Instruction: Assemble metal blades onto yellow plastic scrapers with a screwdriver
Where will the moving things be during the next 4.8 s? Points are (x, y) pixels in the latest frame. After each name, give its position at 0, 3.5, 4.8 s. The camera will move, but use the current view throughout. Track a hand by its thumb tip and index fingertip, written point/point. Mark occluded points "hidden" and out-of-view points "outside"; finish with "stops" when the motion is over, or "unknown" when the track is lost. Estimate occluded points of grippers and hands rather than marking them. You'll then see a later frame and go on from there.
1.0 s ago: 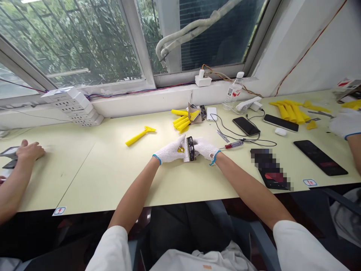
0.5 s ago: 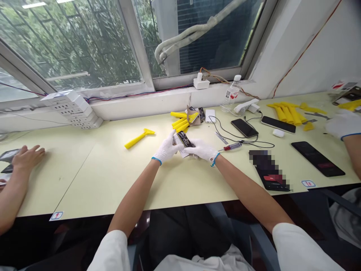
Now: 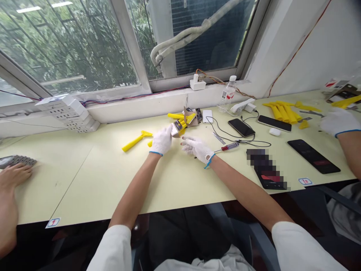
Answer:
black and white blade packet: (177, 127) (185, 116) (185, 116)
yellow plastic scraper handle: (136, 141) (165, 143) (171, 153)
metal scraper blade: (219, 139) hidden (186, 145)
left hand: (170, 134)/(171, 125) (192, 145)/(189, 134) (181, 149)/(182, 146)

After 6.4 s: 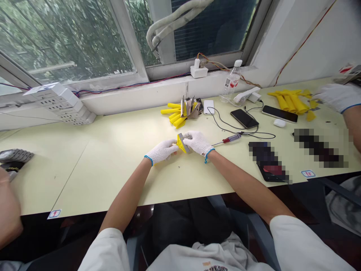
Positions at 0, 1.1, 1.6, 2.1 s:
left hand: (181, 147)/(182, 147) (174, 146)/(176, 147) stops

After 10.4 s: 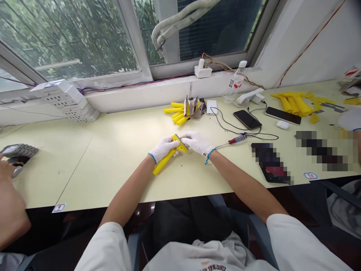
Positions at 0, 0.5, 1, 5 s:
yellow plastic scraper handle: (166, 157) (163, 155) (163, 155) (164, 144)
metal scraper blade: (182, 142) (175, 138) (176, 139) hidden
yellow plastic clamp plate: (180, 144) (174, 141) (174, 142) (173, 134)
left hand: (182, 143)/(183, 143) (176, 139)/(175, 141) (175, 143)/(175, 142) (172, 137)/(175, 131)
right hand: (183, 140)/(181, 141) (182, 146)/(180, 146) (182, 162)/(184, 163) (212, 119)/(215, 122)

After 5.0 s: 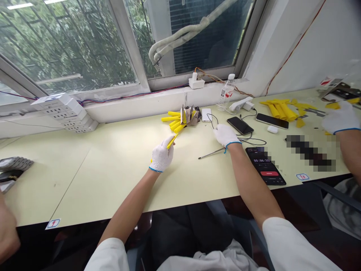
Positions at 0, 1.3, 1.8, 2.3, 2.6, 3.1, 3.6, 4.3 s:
yellow plastic scraper handle: (163, 151) (171, 152) (171, 158) (167, 156) stops
metal scraper blade: hidden (174, 138) (174, 137) (166, 139) (167, 138) (169, 139) stops
red-handled screwdriver: (223, 149) (223, 149) (223, 149) (221, 150) (213, 145) (200, 143) (200, 143) (198, 140)
left hand: (170, 145)/(173, 138) (177, 145)/(180, 148) (179, 148)/(179, 146) (173, 146)/(170, 143) (172, 146)/(170, 143) (173, 149)/(173, 144) stops
right hand: (208, 127)/(211, 129) (183, 140)/(184, 140) (181, 137)/(185, 136) (210, 143)/(215, 143) (210, 144)/(214, 146) (196, 146)/(198, 145) (195, 146)/(197, 145) (192, 144)/(196, 139)

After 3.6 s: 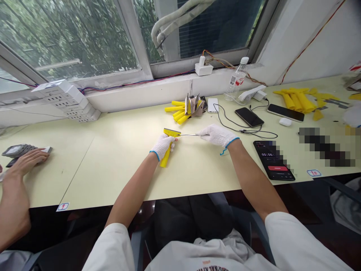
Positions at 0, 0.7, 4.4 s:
yellow plastic scraper handle: (167, 148) (167, 149) (164, 139)
red-handled screwdriver: (205, 135) (203, 131) (193, 135)
left hand: (176, 140)/(177, 136) (178, 141)/(177, 137) (169, 133)/(172, 128)
right hand: (199, 138)/(201, 136) (196, 135)/(201, 130) (190, 132)/(191, 136)

